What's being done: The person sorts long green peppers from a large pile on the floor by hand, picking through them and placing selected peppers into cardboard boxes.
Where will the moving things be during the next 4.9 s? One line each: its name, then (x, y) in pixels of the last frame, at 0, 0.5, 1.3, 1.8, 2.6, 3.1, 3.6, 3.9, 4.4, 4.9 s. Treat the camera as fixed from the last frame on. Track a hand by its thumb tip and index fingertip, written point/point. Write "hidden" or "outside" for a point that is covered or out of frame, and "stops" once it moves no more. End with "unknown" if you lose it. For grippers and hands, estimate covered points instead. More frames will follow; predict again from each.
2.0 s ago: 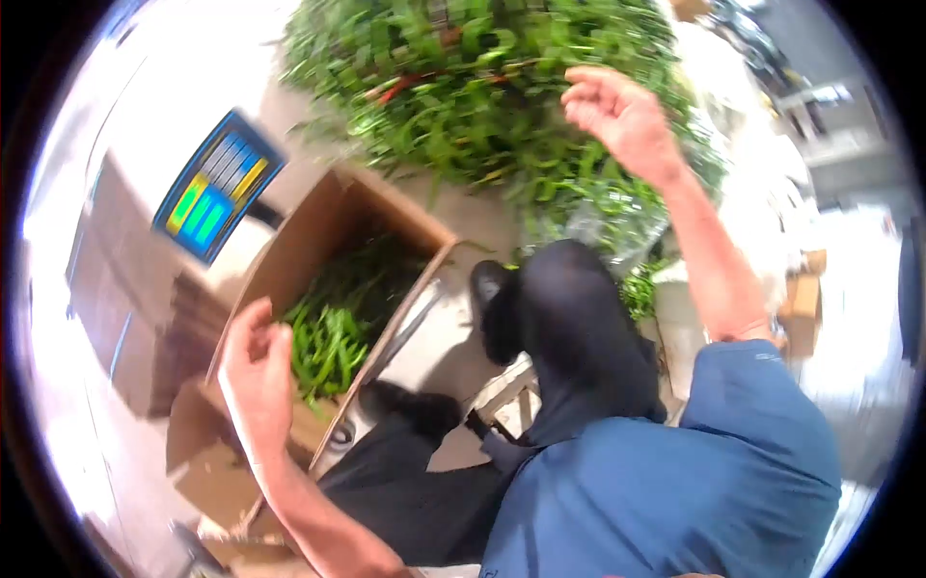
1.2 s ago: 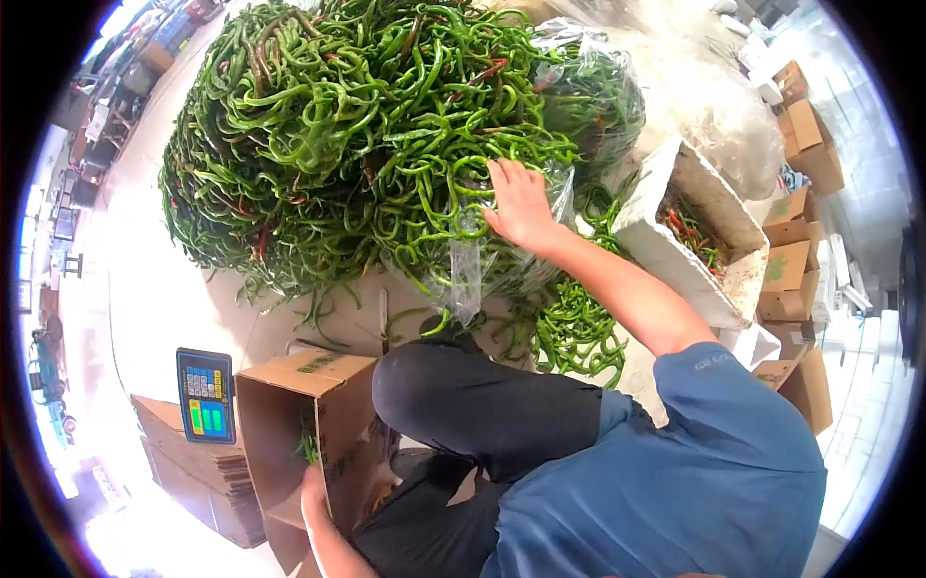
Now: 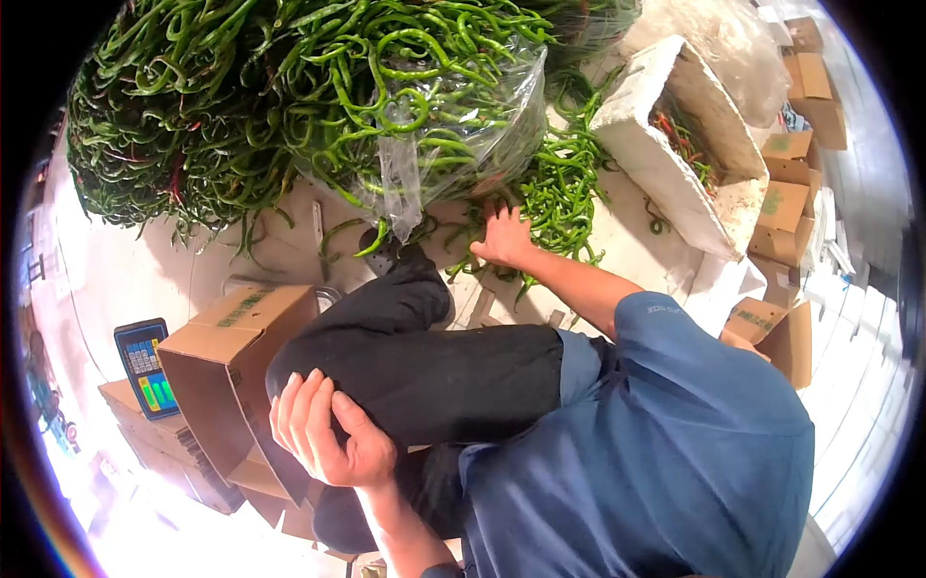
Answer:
handful of curled green peppers: hidden (503, 216) (542, 181) (192, 477) (188, 486) (185, 477) (195, 503) (203, 501) (212, 487) (236, 401)
left hand: (333, 394)/(326, 380) (326, 400)/(320, 386) (326, 406)/(322, 398) (210, 523)/(178, 448) (186, 499)/(173, 485) (186, 493)/(176, 481) (198, 524)/(182, 484) (198, 531)/(177, 507) (205, 522)/(187, 497) (217, 448)/(230, 424)
right hand: (475, 247)/(492, 201) (500, 227)/(505, 204) (542, 157)/(543, 144) (187, 470)/(171, 456) (127, 450)/(162, 476) (181, 466)/(168, 462) (219, 501)/(182, 488) outside (331, 566)/(314, 566) (327, 431)/(302, 418)

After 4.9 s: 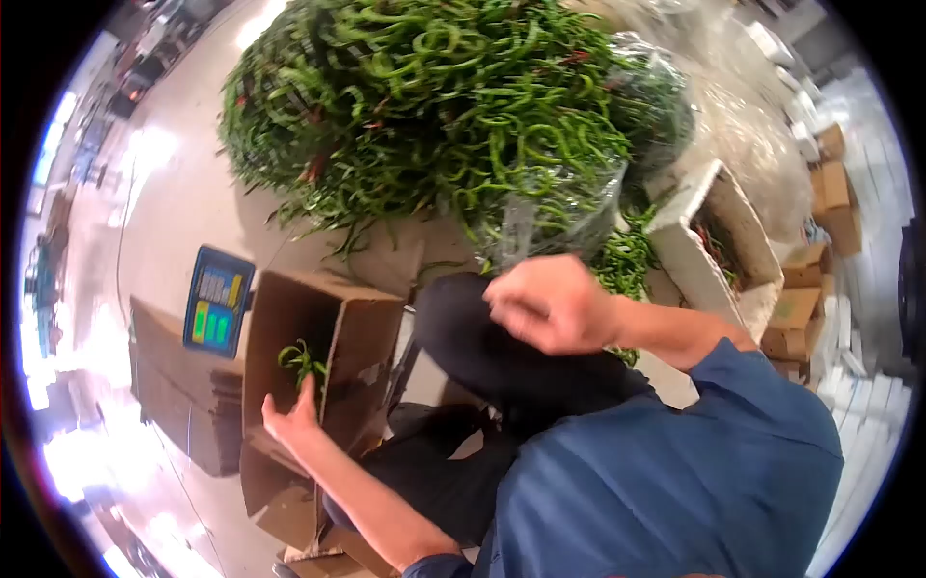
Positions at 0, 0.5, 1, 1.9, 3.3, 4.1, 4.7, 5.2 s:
left hand: (261, 394)/(279, 383) (273, 345)/(266, 329) (339, 312)/(338, 299) (373, 311)/(371, 298) (391, 309)/(388, 298) stops
right hand: (506, 314)/(494, 298) (533, 219)/(540, 167) (550, 220)/(545, 189) (592, 121)/(594, 117) (568, 116)/(579, 120) (557, 149)/(586, 124) (562, 142)/(576, 116) (592, 142)/(595, 112)

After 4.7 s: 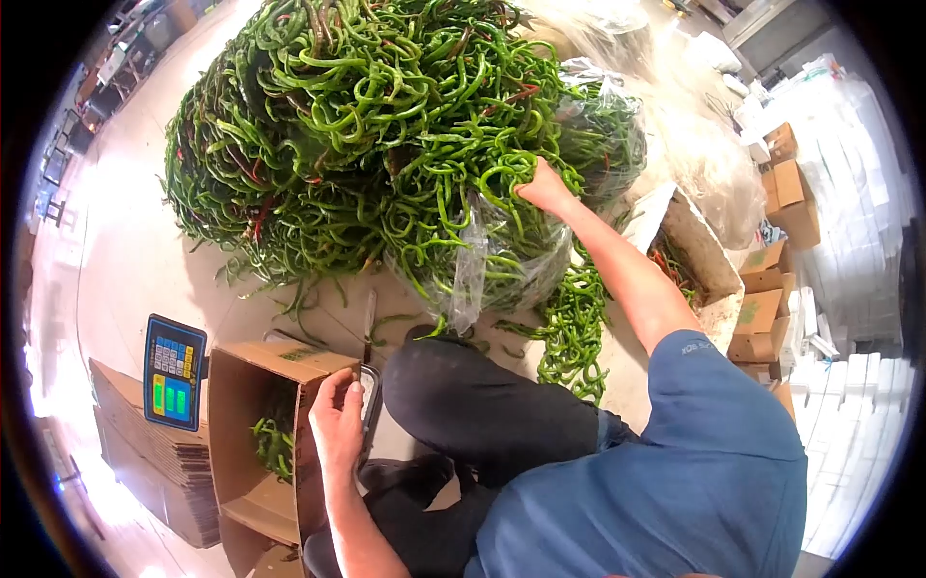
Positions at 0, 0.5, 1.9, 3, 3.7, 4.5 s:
large bunch of long green peppers: (518, 173) (525, 176) (168, 446) (167, 443) (196, 483) (209, 472)
left hand: (355, 386)/(349, 373) (353, 390)/(349, 376) (175, 482)/(176, 442) (206, 499)/(182, 475) (197, 493)/(174, 467) (210, 493)/(181, 463)
right hand: (513, 187)/(526, 156) (545, 188)/(548, 154) (175, 455)/(160, 437) (173, 451)/(162, 437) (208, 480)/(190, 470) (173, 454)/(167, 436)

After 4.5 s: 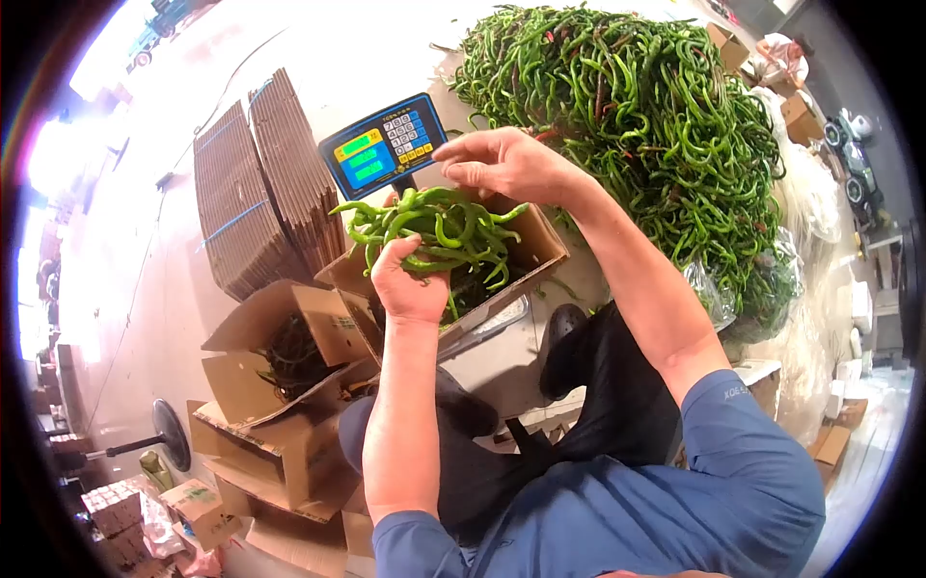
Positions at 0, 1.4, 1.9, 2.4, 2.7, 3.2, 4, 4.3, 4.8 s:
large bunch of long green peppers: (431, 228) (415, 240) (410, 257) (405, 255) (421, 265) (421, 267) (544, 268) hidden hidden
single long green pepper: hidden (435, 151) (574, 118) (732, 158) (769, 298) hidden hidden hidden hidden
left hand: (412, 242)/(397, 195) (397, 238)/(393, 205) (389, 255)/(393, 218) (410, 261)/(398, 221) (406, 261)/(398, 223) (386, 256)/(392, 254) (529, 212)/(522, 194) (588, 276)/(588, 265) (605, 297)/(606, 278)
right hand: (451, 176)/(438, 162) (422, 120)/(421, 117) (587, 60)/(576, 64) (748, 143)/(740, 136) (771, 301)/(772, 295) (770, 376)/(782, 369) (675, 282)/(689, 263) (665, 223)/(674, 211) (687, 236)/(692, 217)

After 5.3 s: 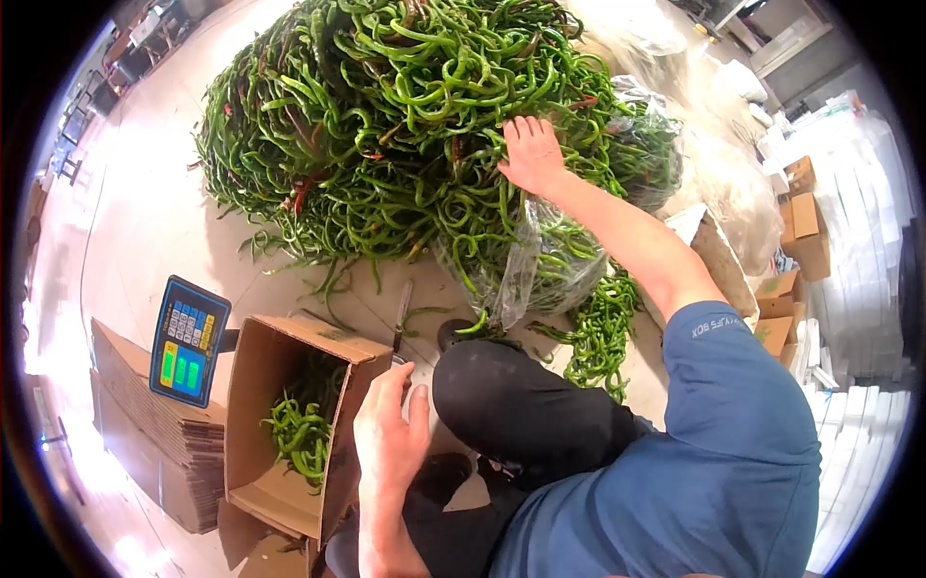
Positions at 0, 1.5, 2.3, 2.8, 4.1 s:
bunch of long green peppers: hidden (541, 166) (557, 179) (612, 160) (749, 151)
left hand: (420, 392)/(409, 369) (432, 398)/(424, 375) (437, 402)/(425, 374) (434, 400)/(422, 374) (637, 229)/(586, 179)
right hand: (502, 163)/(506, 121) (549, 183)/(543, 155) (584, 204)/(569, 177) (630, 182)/(616, 145) (750, 171)/(732, 140)

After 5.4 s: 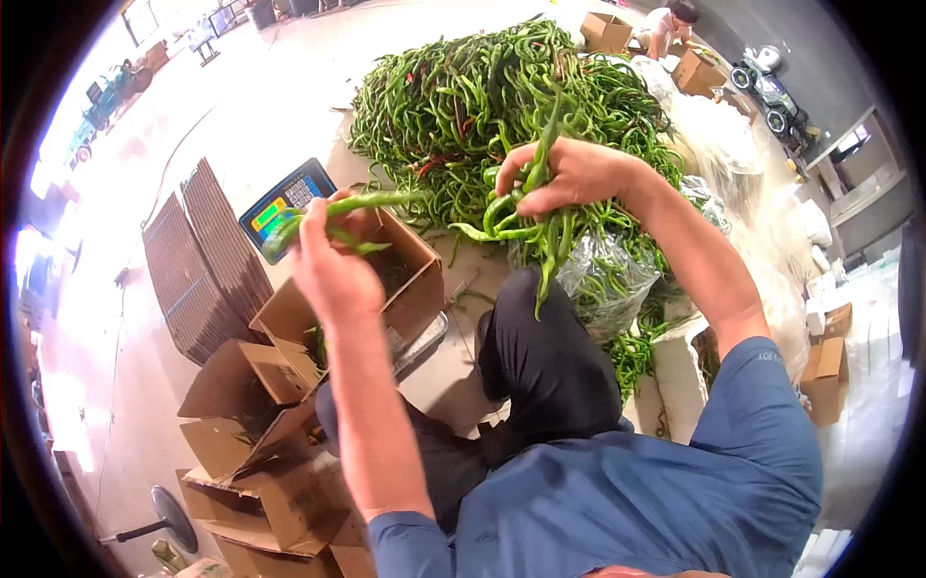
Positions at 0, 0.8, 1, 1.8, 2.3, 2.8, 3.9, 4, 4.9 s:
bunch of long green peppers: (538, 202) (496, 179) (473, 181) (364, 205) (341, 221) (325, 226) (315, 269) (313, 274) (330, 307)
a few long green peppers: (330, 220) (336, 313) (336, 313) hidden hidden hidden hidden hidden hidden
left hand: (310, 202)/(322, 197) (426, 242)/(440, 227) (429, 261)/(437, 236) (408, 264)/(344, 225) (370, 221)/(351, 212) (333, 240)/(330, 228) (293, 273)/(291, 253) (291, 278)/(291, 258) (316, 314)/(317, 310)
right hand: (523, 212)/(502, 190) (482, 129)/(465, 134) (469, 137)/(456, 147) (363, 200)/(365, 189) (311, 230)/(327, 233) (322, 328)/(311, 266) (500, 327)/(489, 307) (501, 325)/(489, 305) (505, 325)/(496, 304)

